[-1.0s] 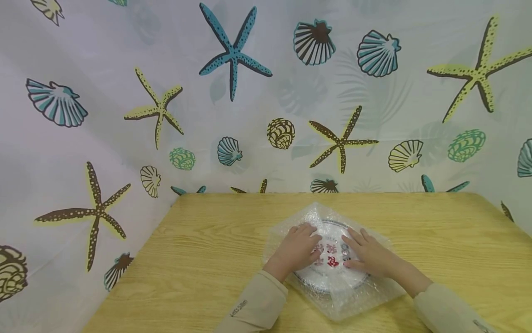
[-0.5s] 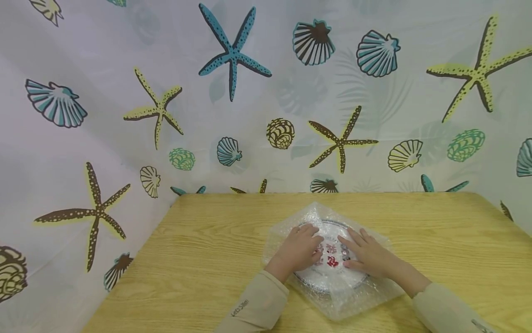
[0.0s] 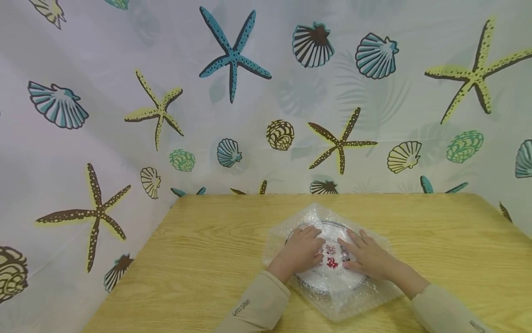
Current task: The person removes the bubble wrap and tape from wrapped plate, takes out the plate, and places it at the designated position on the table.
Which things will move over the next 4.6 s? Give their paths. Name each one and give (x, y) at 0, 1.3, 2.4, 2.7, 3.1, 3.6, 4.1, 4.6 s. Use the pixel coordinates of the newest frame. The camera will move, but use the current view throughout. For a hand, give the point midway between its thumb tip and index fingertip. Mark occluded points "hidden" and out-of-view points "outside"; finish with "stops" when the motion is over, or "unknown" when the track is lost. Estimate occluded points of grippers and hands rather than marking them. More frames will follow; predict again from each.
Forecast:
left hand: (322, 244) (323, 248) (325, 256) (325, 255) stops

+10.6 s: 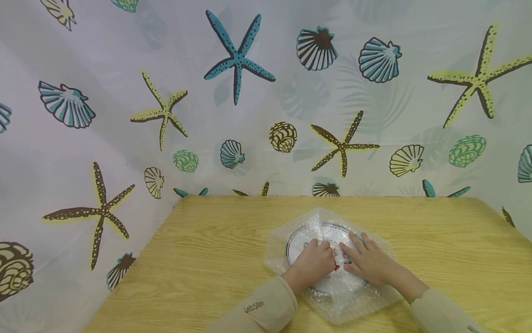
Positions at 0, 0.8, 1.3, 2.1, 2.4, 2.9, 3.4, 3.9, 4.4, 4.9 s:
left hand: (328, 257) (328, 257) (327, 258) (327, 256) (328, 252) (324, 246) (324, 247) (322, 238) (315, 242) (314, 249)

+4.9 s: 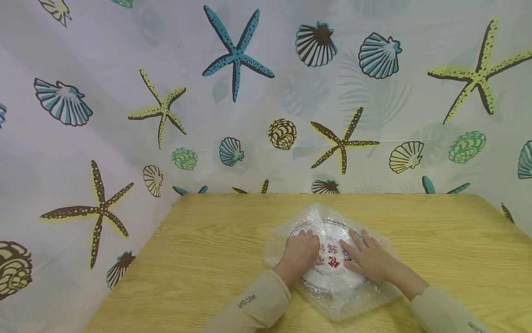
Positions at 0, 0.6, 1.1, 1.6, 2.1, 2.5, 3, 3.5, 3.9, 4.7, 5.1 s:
left hand: (314, 246) (314, 247) (312, 245) (312, 244) (311, 242) (310, 242) (309, 240) (307, 239) stops

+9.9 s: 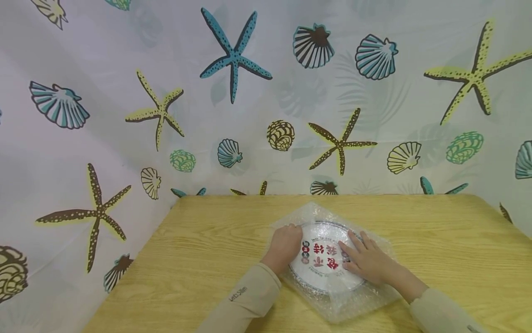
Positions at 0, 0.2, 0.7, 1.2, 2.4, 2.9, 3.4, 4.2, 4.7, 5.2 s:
left hand: (297, 233) (297, 233) (296, 233) (295, 232) (295, 229) (294, 229) (295, 228) (292, 228) stops

